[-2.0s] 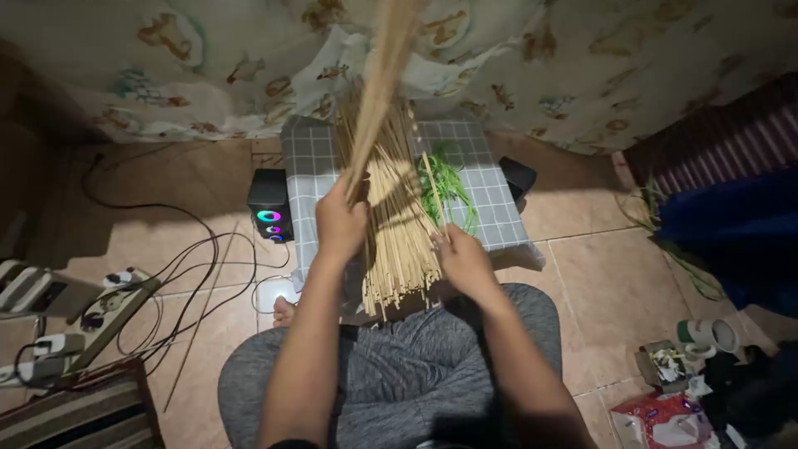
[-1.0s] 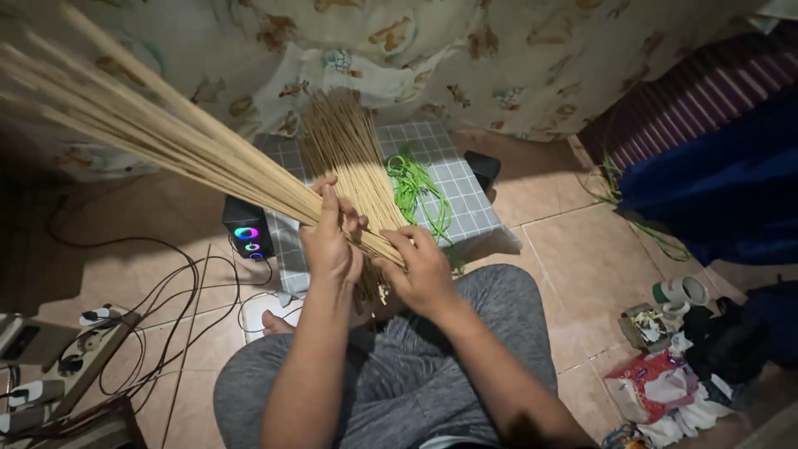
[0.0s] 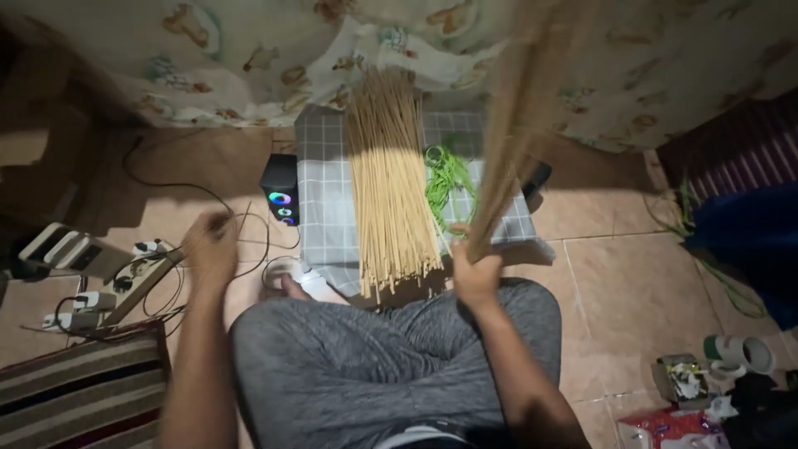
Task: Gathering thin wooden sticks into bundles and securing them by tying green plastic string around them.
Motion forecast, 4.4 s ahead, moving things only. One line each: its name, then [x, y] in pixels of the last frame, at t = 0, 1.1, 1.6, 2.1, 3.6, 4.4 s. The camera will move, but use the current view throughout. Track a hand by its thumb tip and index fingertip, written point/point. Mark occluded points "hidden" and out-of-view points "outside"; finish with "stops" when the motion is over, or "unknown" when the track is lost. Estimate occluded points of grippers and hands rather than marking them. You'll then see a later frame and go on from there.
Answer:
bundle of thin wooden sticks: [511, 137] [357, 102] [353, 65] [330, 71] [308, 100] [337, 74]
left hand: [235, 221]/[227, 214] [375, 172]/[384, 151] [378, 147]/[369, 174] [364, 158]/[363, 162] [392, 180]/[393, 170] [375, 157]/[380, 151]
right hand: [452, 235]/[451, 249] [371, 234]/[381, 221] [415, 216]/[418, 202] [424, 209]/[428, 203] [409, 214]/[398, 199] [418, 214]/[424, 204]

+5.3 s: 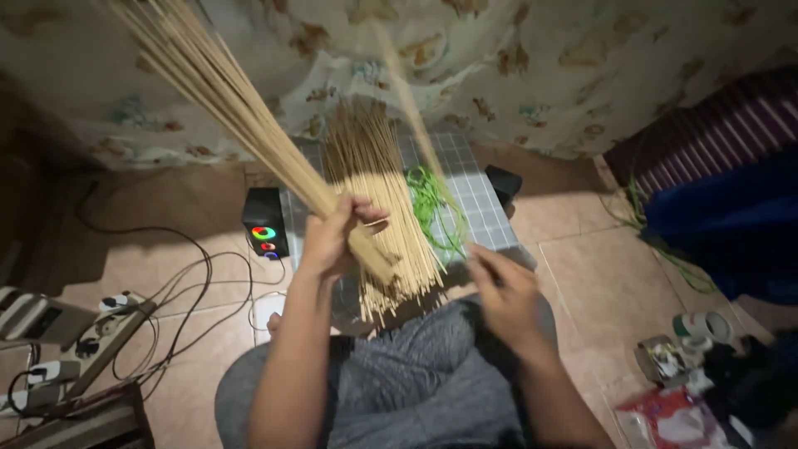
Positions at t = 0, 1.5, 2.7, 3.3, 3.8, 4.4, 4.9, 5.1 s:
bundle of thin wooden sticks: [268, 143] [276, 97] [277, 153] [206, 97] [296, 103] [180, 151] [297, 149] [303, 161]
left hand: [346, 193]/[364, 202] [346, 196]/[349, 184] [401, 217]/[397, 209] [336, 196]/[339, 186] [333, 201]/[340, 219] [310, 223]/[323, 228] [394, 202]/[402, 208] [411, 207]/[418, 222]
right hand: [471, 263]/[470, 251] [418, 243]/[422, 236] [465, 243]/[435, 239] [410, 253]/[410, 246] [383, 249]/[394, 233] [472, 248]/[466, 235] [438, 244]/[434, 244] [495, 227]/[441, 228]

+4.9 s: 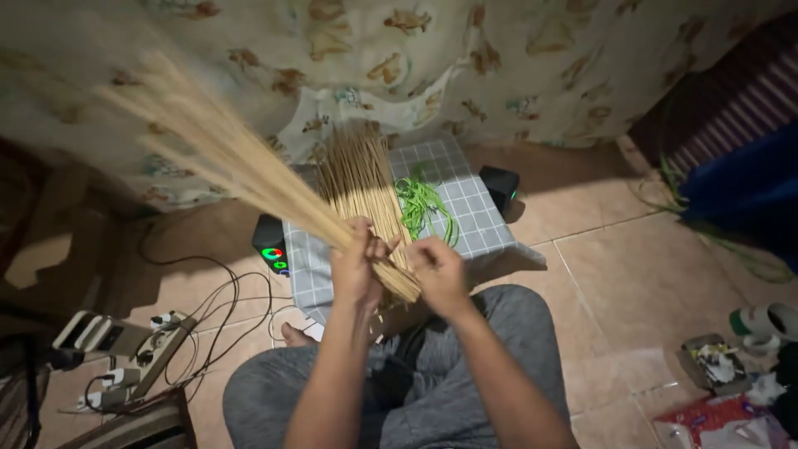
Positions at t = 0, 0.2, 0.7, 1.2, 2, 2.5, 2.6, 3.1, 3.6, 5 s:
bundle of thin wooden sticks: [268, 185] [270, 194] [259, 199] [264, 168] [296, 139] [332, 133] [307, 149] [342, 162] [382, 211] [328, 156]
green plastic string: hidden hidden hidden hidden [399, 173] [418, 189] [424, 203] [516, 237] [485, 325] [394, 262]
left hand: [355, 218]/[367, 222] [372, 221]/[383, 234] [394, 237]/[404, 243] [385, 231]/[381, 236] [357, 219]/[359, 207] [366, 212]/[361, 219] [345, 211]/[341, 217] [321, 264]/[318, 267] [396, 337]/[392, 352] [379, 231]/[381, 250]
right hand: [408, 252]/[407, 253] [454, 231]/[409, 237] [451, 244]/[422, 252] [382, 289]/[384, 284] [413, 160]/[411, 158] [478, 180]/[461, 180] [509, 203]/[493, 205] [732, 229]/[716, 234] [533, 321]/[525, 316] [399, 283]/[401, 252]

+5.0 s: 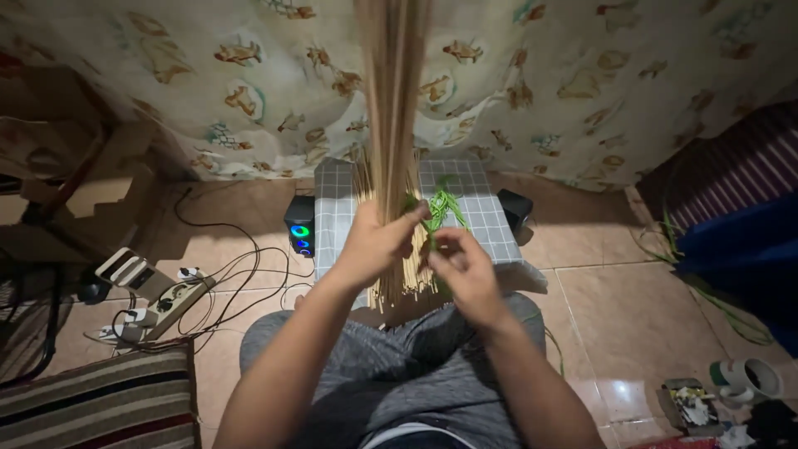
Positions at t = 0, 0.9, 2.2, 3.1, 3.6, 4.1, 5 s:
bundle of thin wooden sticks: [394, 137] [385, 126] [304, 245] [268, 180] [277, 214] [286, 236] [309, 249]
green plastic string: [428, 239] [502, 317] [458, 222] [467, 248] [469, 212] [462, 218] [489, 269]
left hand: [423, 208]/[421, 225] [447, 214]/[449, 238] [429, 245]/[435, 222] [460, 219]/[422, 218] [434, 197]/[429, 208] [441, 206]/[430, 216] [449, 250]/[442, 247]
right hand: [427, 260]/[431, 236] [408, 286]/[411, 284] [479, 230]/[475, 211] [497, 285]/[495, 278] [486, 272]/[474, 272] [472, 295]/[469, 293] [478, 238]/[481, 230]

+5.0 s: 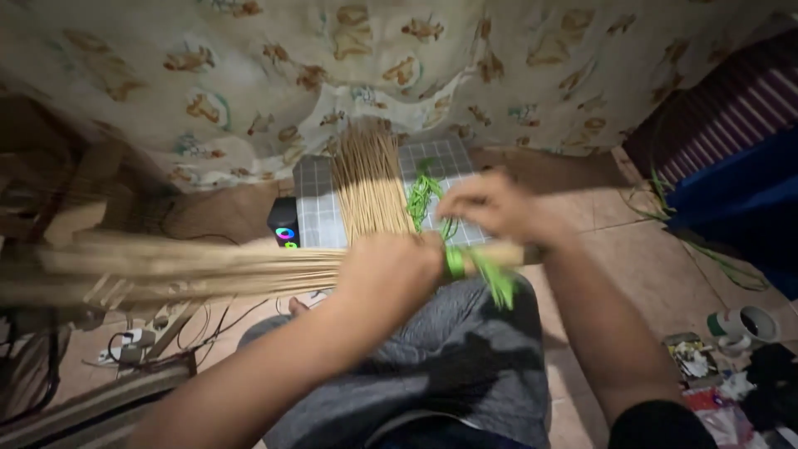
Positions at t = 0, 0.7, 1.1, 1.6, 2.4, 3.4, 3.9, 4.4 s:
bundle of thin wooden sticks: [268, 268] [217, 272] [222, 282] [291, 316] [386, 355] [386, 364] [390, 348] [381, 346]
green plastic string: [458, 261] [420, 259] [386, 223] [389, 245] [408, 263] [398, 270] [407, 256] [430, 271]
left hand: [411, 248]/[406, 246] [378, 252]/[380, 256] [358, 230]/[357, 240] [399, 257]/[383, 255] [401, 256]/[406, 261] [394, 278]/[407, 279] [412, 267]/[405, 256] [410, 253]/[403, 268]
right hand: [445, 232]/[447, 223] [449, 280]/[435, 272] [425, 296]/[421, 298] [421, 287]/[414, 289] [433, 247]/[421, 255] [412, 286]/[403, 256] [415, 270]/[400, 267] [403, 276]/[402, 272]

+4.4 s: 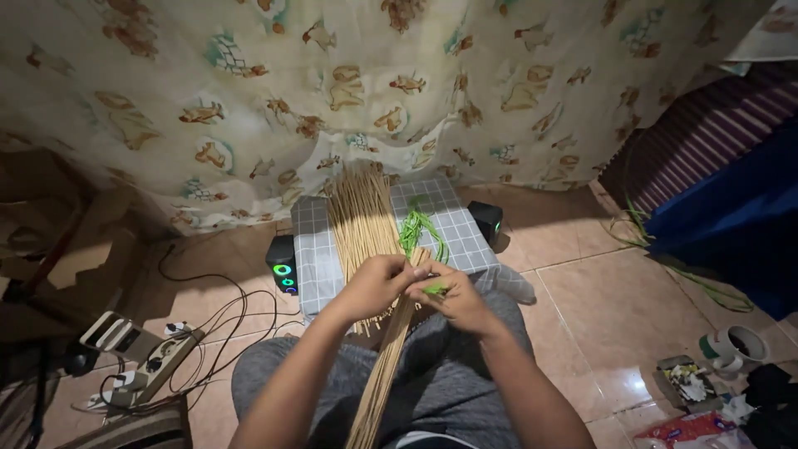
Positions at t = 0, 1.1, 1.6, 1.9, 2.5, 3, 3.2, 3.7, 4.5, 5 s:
bundle of thin wooden sticks: [387, 362] [381, 362] [385, 356] [385, 357] [378, 357] [377, 357] [380, 354] [381, 356] [326, 349] [461, 220]
green plastic string: [431, 288] [424, 264] [418, 259] [415, 257] [409, 259] [409, 267] [408, 268] [413, 274] [432, 282] [511, 297]
left hand: [412, 271]/[405, 287] [423, 276]/[420, 273] [404, 275]/[413, 267] [408, 274]/[411, 273] [401, 266]/[402, 273] [397, 262]/[398, 268] [399, 264]/[402, 270] [397, 263]/[389, 268] [384, 342]/[388, 322] [362, 266]/[346, 248]
right hand: [406, 294]/[405, 290] [426, 261]/[423, 244] [420, 268]/[423, 258] [420, 266]/[424, 262] [415, 263]/[412, 265] [406, 280]/[416, 254] [411, 266]/[410, 260] [436, 277]/[434, 290] [452, 312]/[444, 275] [492, 295]/[501, 270]

